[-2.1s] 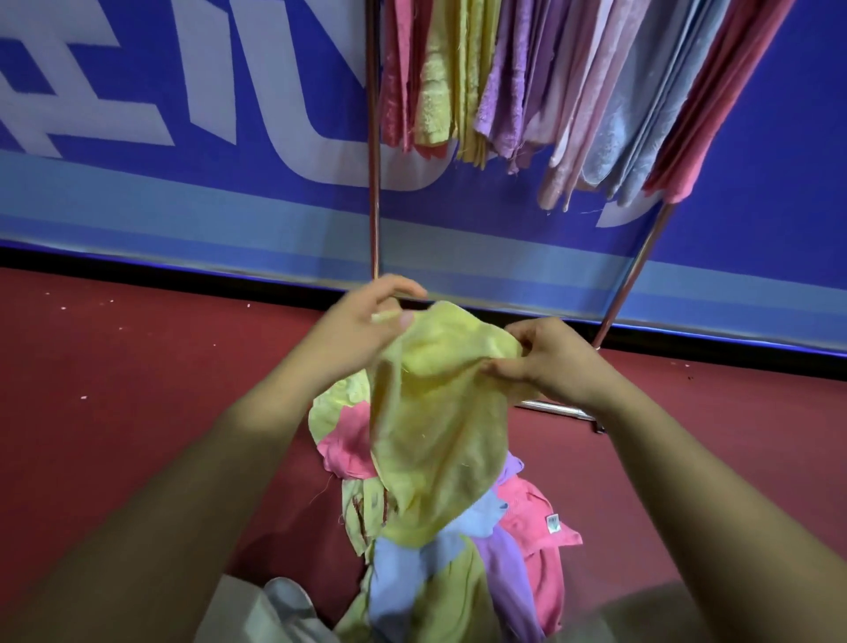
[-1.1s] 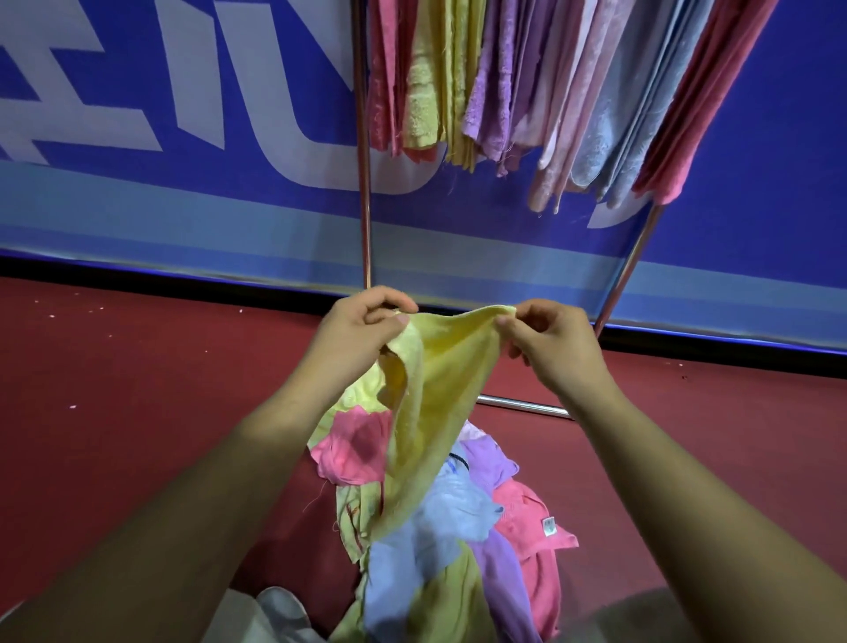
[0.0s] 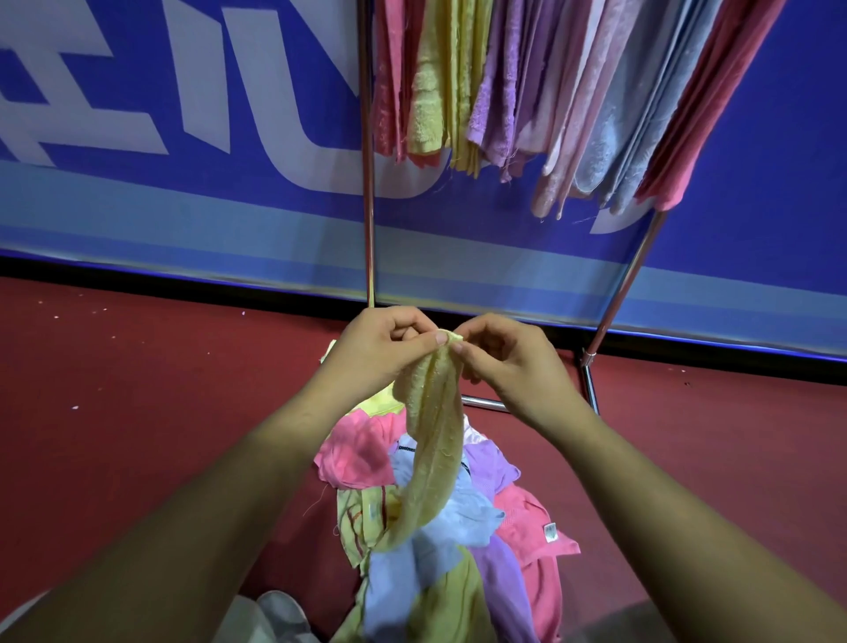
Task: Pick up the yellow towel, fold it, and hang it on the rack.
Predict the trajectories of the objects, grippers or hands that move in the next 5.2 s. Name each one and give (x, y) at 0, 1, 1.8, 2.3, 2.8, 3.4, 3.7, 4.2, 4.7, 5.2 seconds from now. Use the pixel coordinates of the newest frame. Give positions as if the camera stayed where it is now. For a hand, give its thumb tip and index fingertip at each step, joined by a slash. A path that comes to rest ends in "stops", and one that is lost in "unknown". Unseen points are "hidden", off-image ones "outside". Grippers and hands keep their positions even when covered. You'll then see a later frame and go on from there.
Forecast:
yellow towel with orange stripes: (433, 431) (465, 383) (545, 301) (512, 364) (579, 402) (509, 386) (500, 391) (574, 376) (545, 358) (552, 347)
left hand: (443, 335)/(437, 346) (403, 186)/(406, 176) outside (614, 29)/(684, 13) (685, 104)/(754, 118) outside outside outside outside outside/(568, 98)
right hand: (452, 344)/(453, 349) (602, 194)/(601, 200) outside outside (649, 31)/(634, 42) outside/(579, 7) outside/(587, 20) outside (594, 200)/(570, 205) (617, 124)/(662, 145)

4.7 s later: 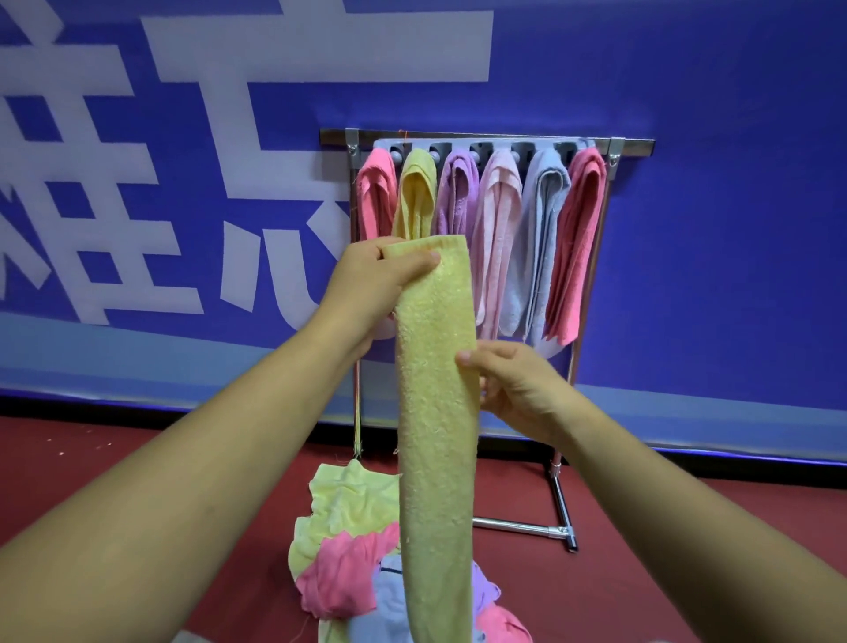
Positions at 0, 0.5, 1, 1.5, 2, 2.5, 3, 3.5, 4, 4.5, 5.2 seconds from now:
yellow towel with orange stripes: (437, 437) (444, 433) (455, 427) (440, 417) (478, 421) (441, 445) (440, 433) (424, 425) (375, 313) (377, 225) (395, 231)
left hand: (434, 261)/(433, 262) (392, 272)/(446, 312) (442, 360)/(452, 359) (414, 319)/(421, 316) (455, 407)/(462, 412) (427, 351)/(440, 341) (416, 381)/(429, 369) (430, 347)/(441, 343) (379, 226)/(391, 244) (353, 178)/(353, 186) (365, 173)/(366, 172)
right hand: (451, 361)/(446, 362) (462, 327)/(472, 340) (478, 312)/(471, 317) (457, 386)/(461, 402) (489, 327)/(478, 333) (479, 354)/(478, 375) (458, 360)/(452, 360) (494, 341)/(500, 367) (387, 232)/(382, 257) (380, 178)/(383, 190) (393, 147)/(392, 153)

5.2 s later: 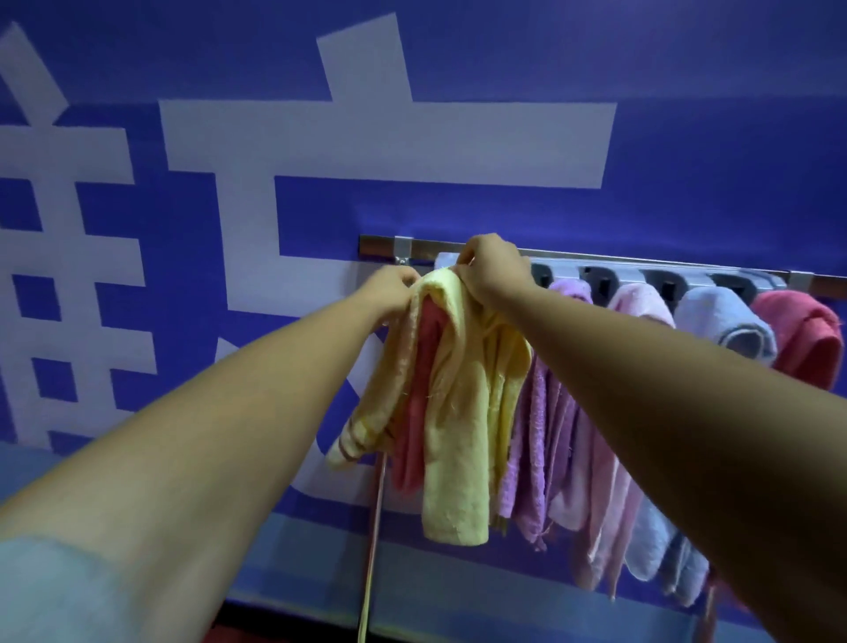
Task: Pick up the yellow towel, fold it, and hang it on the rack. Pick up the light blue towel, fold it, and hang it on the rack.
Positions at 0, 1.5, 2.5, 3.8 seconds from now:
yellow towel with orange stripes: (453, 378) (457, 413) (470, 500) (470, 500)
left hand: (420, 300)/(423, 300) (425, 347)/(428, 307) outside outside
right hand: (465, 267)/(461, 273) (460, 350)/(458, 344) outside outside

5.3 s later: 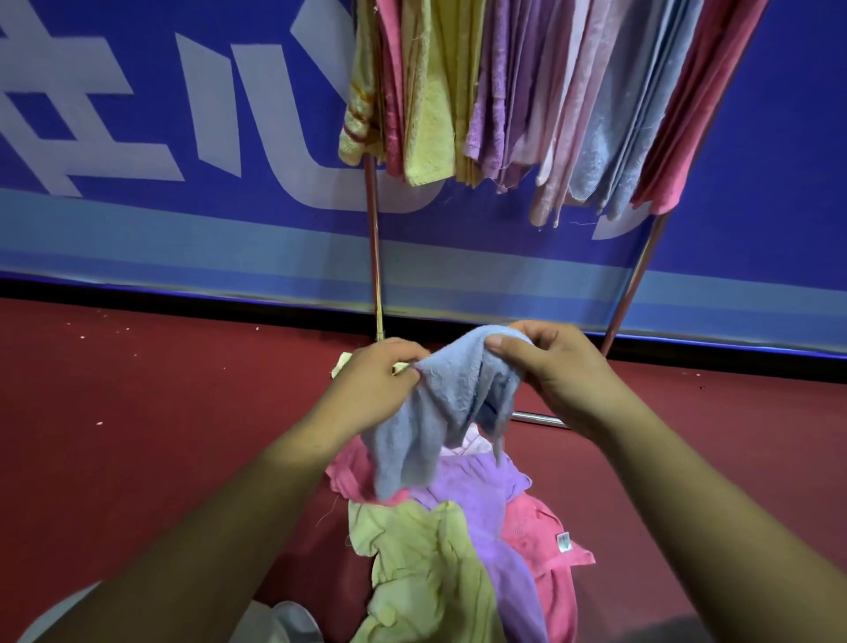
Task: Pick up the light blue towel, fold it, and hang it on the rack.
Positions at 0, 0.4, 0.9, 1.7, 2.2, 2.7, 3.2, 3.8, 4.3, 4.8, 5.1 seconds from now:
light blue towel with stripes: (443, 391) (456, 437) (449, 445) (485, 445) (438, 443) (456, 435) (453, 423) (443, 439) (470, 425) (441, 438) (440, 438)
left hand: (418, 371)/(438, 363) (443, 362)/(446, 346) (463, 374)/(462, 382) (421, 411)/(419, 424) (461, 369)/(460, 378) (447, 361)/(451, 362) (421, 347)/(429, 342) (434, 410)/(417, 402) (417, 343)/(416, 326) (440, 345)/(433, 356) (443, 344)/(431, 363)
right hand: (485, 341)/(490, 358) (490, 342)/(483, 344) (481, 344)/(469, 350) (513, 321)/(533, 352) (465, 376)/(468, 378) (493, 357)/(492, 341) (501, 339)/(512, 347) (500, 327)/(498, 334) (532, 332)/(523, 331) (460, 361)/(460, 364) (470, 357)/(462, 362)

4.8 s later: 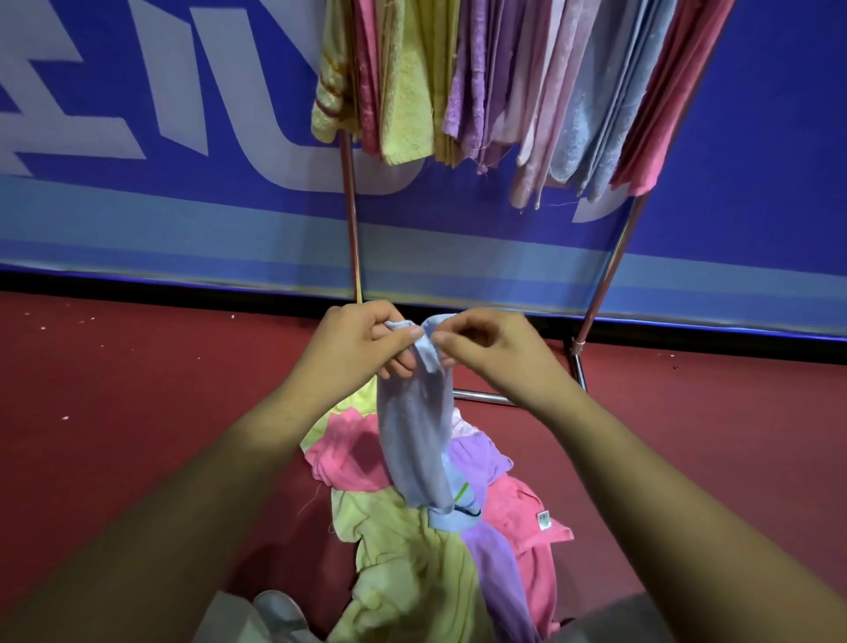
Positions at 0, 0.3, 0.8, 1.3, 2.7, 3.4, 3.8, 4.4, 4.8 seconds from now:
light blue towel with stripes: (418, 424) (418, 425) (421, 417) (430, 392) (448, 377) (464, 386) (447, 394) (429, 393) (442, 380)
left hand: (419, 329)/(412, 341) (422, 328)/(410, 348) (413, 328)/(401, 342) (375, 319)/(367, 324) (405, 302)/(389, 300) (448, 311)/(454, 314) (462, 301)/(455, 305) (445, 264)/(441, 265) (435, 258)/(419, 254)
right hand: (439, 345)/(440, 349) (450, 341)/(442, 347) (459, 319)/(463, 335) (495, 302)/(500, 311) (524, 243)/(524, 225) (511, 251)/(513, 252) (488, 265)/(488, 265) (452, 274)/(447, 268) (477, 254)/(472, 240)

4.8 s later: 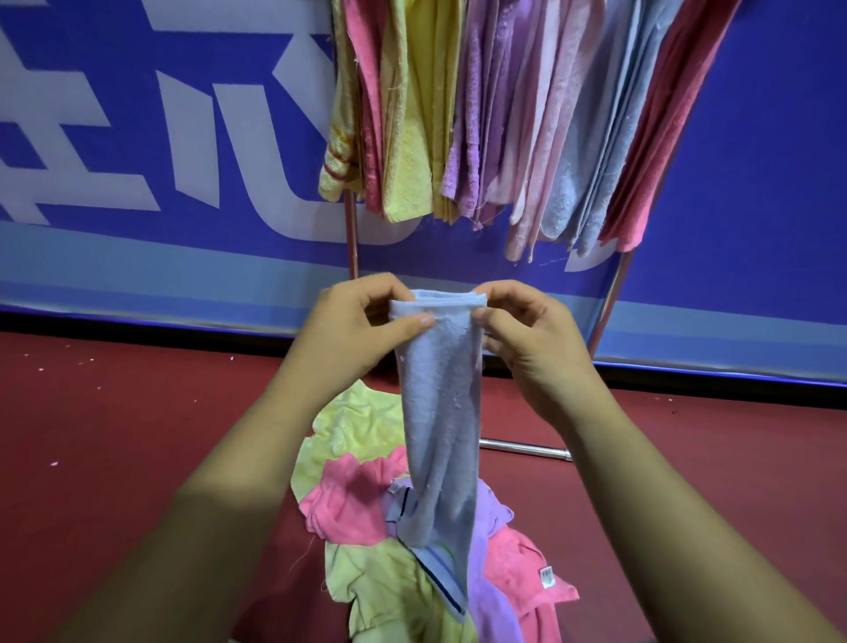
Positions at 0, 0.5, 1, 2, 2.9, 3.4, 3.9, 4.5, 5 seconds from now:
light blue towel with stripes: (441, 437) (422, 420) (442, 403) (422, 391) (434, 380) (423, 390) (453, 417) (417, 398) (432, 365)
left hand: (434, 320)/(419, 315) (421, 275)/(426, 268) (452, 355)/(436, 347) (404, 287)/(431, 298) (423, 321)/(435, 307) (400, 300)/(409, 278) (434, 346)/(439, 344) (409, 320)/(416, 313) (427, 335)/(428, 306)
right hand: (473, 315)/(468, 303) (451, 318)/(441, 306) (473, 285)/(471, 284) (458, 298)/(450, 302) (463, 318)/(464, 323) (452, 322)/(450, 327) (475, 300)/(466, 308) (443, 350)/(443, 339) (461, 321)/(464, 322)

